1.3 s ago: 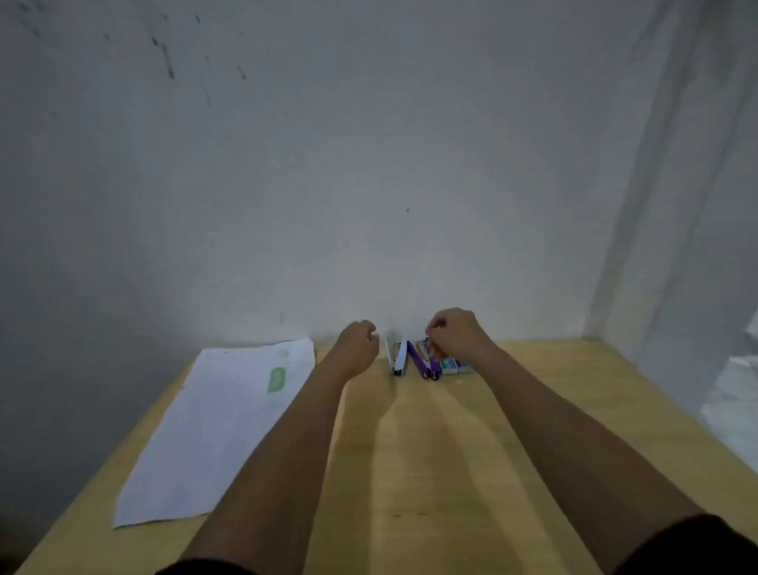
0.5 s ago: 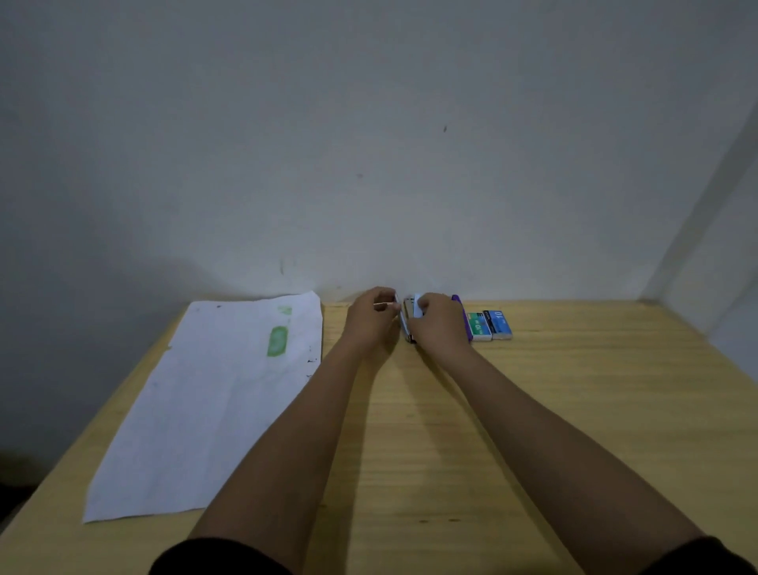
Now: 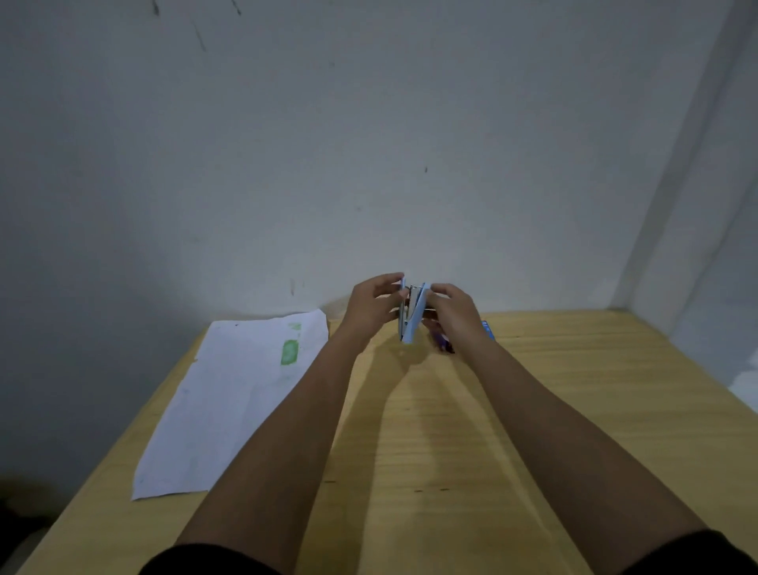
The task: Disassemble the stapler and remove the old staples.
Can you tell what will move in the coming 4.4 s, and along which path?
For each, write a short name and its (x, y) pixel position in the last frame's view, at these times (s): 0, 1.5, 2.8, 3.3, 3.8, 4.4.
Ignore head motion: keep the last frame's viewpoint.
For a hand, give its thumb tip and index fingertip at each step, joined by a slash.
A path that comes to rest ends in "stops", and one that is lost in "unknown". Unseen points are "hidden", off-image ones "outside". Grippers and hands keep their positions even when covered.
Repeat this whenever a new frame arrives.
light blue stapler: (412, 312) (449, 312) (400, 312) (391, 336) (441, 319) (451, 317)
left hand: (404, 293)/(403, 279) (435, 281)/(436, 283) (378, 293)/(385, 290) (398, 288)/(419, 308) (441, 313)/(440, 340) (446, 323)/(437, 326)
right hand: (429, 293)/(422, 291) (461, 282)/(448, 288) (434, 341)/(441, 327) (461, 310)/(452, 308) (456, 313)/(451, 310) (471, 319)/(464, 315)

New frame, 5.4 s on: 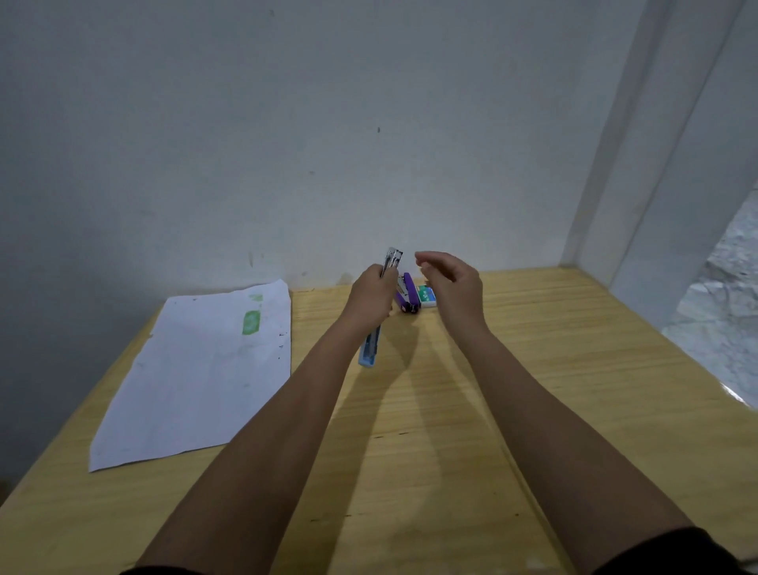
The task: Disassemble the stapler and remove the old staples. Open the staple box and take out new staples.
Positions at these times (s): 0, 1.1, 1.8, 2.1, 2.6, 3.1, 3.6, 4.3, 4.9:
light blue stapler: (379, 308) (372, 313) (411, 282) (425, 300) (369, 284) (365, 333) (360, 342) (355, 335) (352, 331)
blue staple box: (439, 291) (439, 291) (439, 291) (439, 291) (439, 291) (439, 291) (439, 291) (470, 314) (438, 387)
left hand: (391, 269)/(397, 279) (388, 274)/(390, 288) (404, 290)/(398, 275) (409, 313)/(402, 299) (371, 270)/(369, 277) (353, 293)/(356, 318) (349, 301)/(349, 306) (362, 320)/(358, 331) (417, 381)/(412, 351)
right hand: (429, 267)/(417, 257) (408, 268)/(392, 264) (425, 293)/(415, 291) (429, 301)/(421, 294) (438, 301)/(431, 316) (431, 335)/(412, 323) (456, 308)/(450, 286) (466, 320)/(465, 305) (441, 387)/(433, 368)

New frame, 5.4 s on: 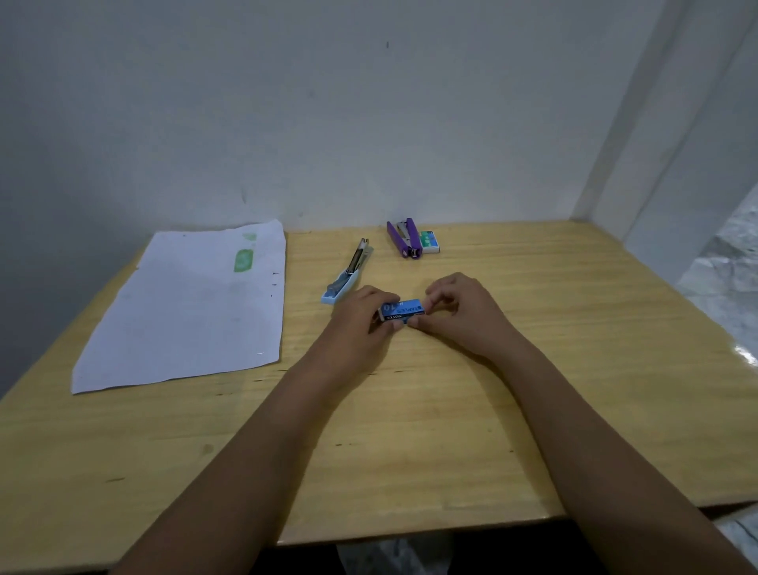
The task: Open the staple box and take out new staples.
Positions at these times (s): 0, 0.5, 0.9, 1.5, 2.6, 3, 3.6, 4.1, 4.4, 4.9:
blue staple box: (403, 309) (403, 311) (425, 313) (405, 315) (399, 315) (418, 308) (427, 311) (427, 312) (426, 311) (414, 311)
strip of new staples: hidden hidden hidden hidden (388, 309) (397, 276) hidden hidden hidden hidden
left hand: (401, 313)/(401, 289) (400, 318)/(403, 295) (394, 320)/(398, 301) (395, 326)/(385, 308) (397, 327)/(379, 313) (396, 325)/(381, 312) (395, 318)/(388, 304) (392, 316)/(379, 307) (385, 313)/(388, 299) (388, 314)/(392, 296)
right hand: (407, 320)/(417, 312) (413, 319)/(408, 294) (436, 320)/(433, 298) (392, 310)/(386, 311) (382, 298)/(378, 302) (393, 267)/(390, 272) (440, 284)/(438, 279) (425, 318)/(422, 298) (423, 319)/(420, 299) (409, 320)/(407, 298)

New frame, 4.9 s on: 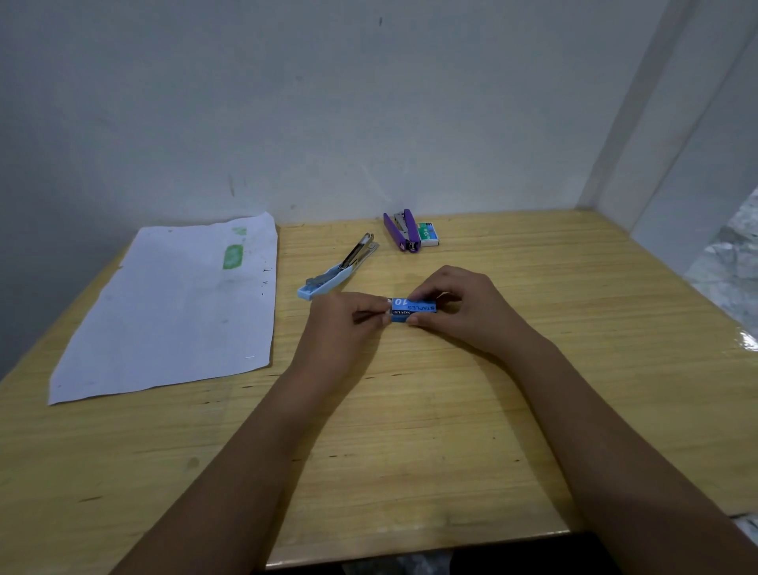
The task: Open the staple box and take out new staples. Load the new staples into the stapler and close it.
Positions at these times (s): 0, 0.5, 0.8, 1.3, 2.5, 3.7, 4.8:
light blue stapler: (340, 269) (340, 269) (340, 269) (340, 269) (340, 269) (364, 241) (349, 280)
blue staple box: (412, 309) (411, 308) (412, 302) (464, 235) (447, 234) stops
left hand: (386, 313)/(389, 293) (385, 313)/(390, 293) (386, 304)/(391, 281) (387, 298)/(382, 266) (394, 313)/(389, 283) (376, 228)/(372, 227) (379, 253)/(373, 279)
right hand: (408, 319)/(405, 295) (413, 316)/(404, 289) (414, 308)/(407, 286) (455, 232)/(465, 234) (452, 285)/(458, 280) (454, 276)/(454, 273) (443, 275)/(443, 272)

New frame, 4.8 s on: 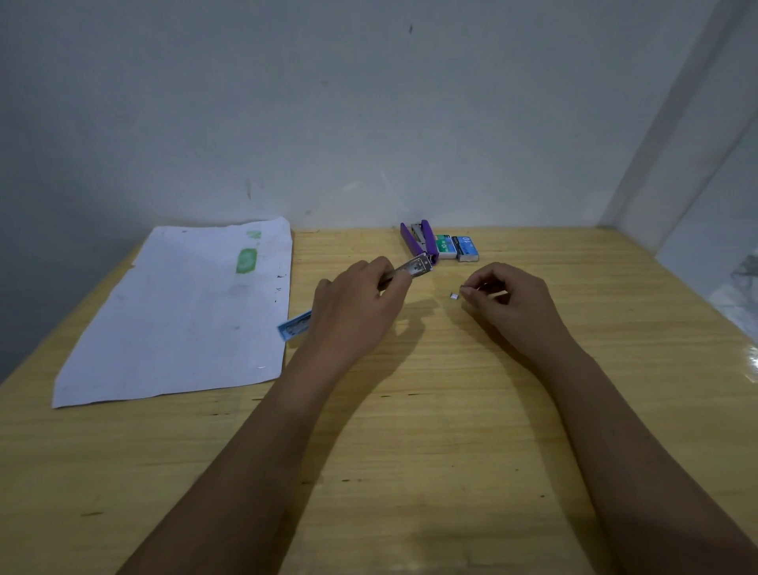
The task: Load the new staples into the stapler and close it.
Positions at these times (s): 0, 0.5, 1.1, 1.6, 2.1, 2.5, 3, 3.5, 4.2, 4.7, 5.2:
light blue stapler: (367, 292) (366, 306) (368, 314) (368, 315) (367, 317) (376, 316) (357, 266) (386, 273) (445, 284) (478, 303) (480, 311)
strip of new staples: (465, 290) (467, 272) (431, 293) (428, 297) (420, 301) hidden hidden hidden hidden hidden hidden
left hand: (400, 265)/(392, 292) (400, 280)/(400, 299) (402, 286)/(406, 302) (405, 285)/(409, 301) (404, 286)/(408, 301) (412, 284)/(416, 297) (334, 240)/(349, 246) (380, 255)/(379, 249) (427, 281)/(445, 281) (306, 281)/(278, 270) (307, 283)/(279, 267)
right hand: (463, 290)/(463, 288) (466, 278)/(464, 263) (430, 293)/(427, 266) (425, 298)/(424, 270) (430, 304)/(421, 290) (436, 282)/(428, 264) (417, 298)/(407, 260) (430, 277)/(428, 255) (476, 240)/(455, 240) (470, 241)/(463, 265) (474, 252)/(453, 289)

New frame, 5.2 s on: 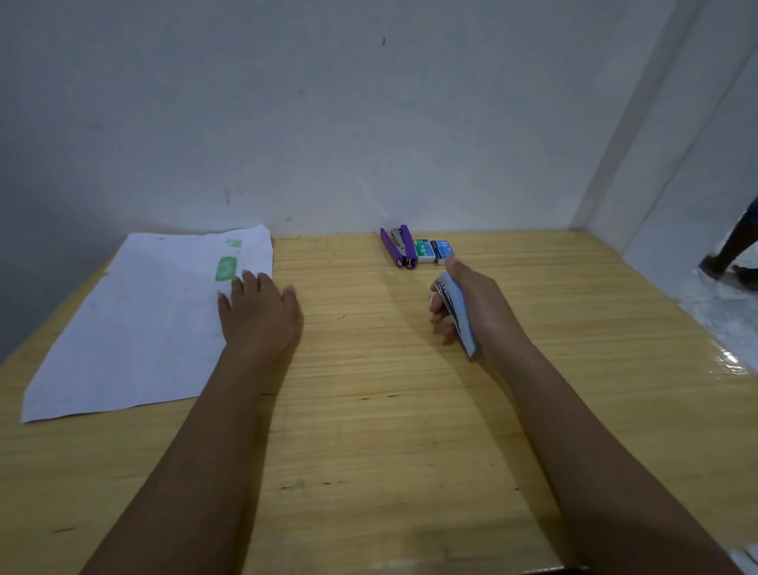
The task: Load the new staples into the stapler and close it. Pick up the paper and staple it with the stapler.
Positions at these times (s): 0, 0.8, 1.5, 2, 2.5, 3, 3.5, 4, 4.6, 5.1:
light blue stapler: (456, 313) (514, 303) (493, 313) (489, 280) (463, 266) (344, 307) (323, 309) (368, 249) (393, 215) (419, 181)
white paper with green mark: (166, 318) (166, 318) (166, 318) (166, 318) (166, 318) (166, 318) (160, 314) (196, 253) (224, 216) (234, 230)
left hand: (287, 289)/(259, 274) (286, 289)/(257, 274) (290, 292)/(266, 276) (290, 290)/(266, 274) (310, 289)/(287, 281) (136, 292)/(105, 300) (114, 286)/(115, 309) (130, 216)/(132, 237) (142, 178)/(126, 165) (142, 160)/(155, 200)
right hand: (449, 256)/(430, 291) (520, 274)/(504, 259) (484, 277)/(496, 276) (499, 231)/(456, 247) (461, 216)/(436, 228) (293, 272)/(301, 286) (269, 277)/(283, 283) (316, 200)/(336, 213) (366, 159)/(372, 181) (365, 153)/(387, 185)

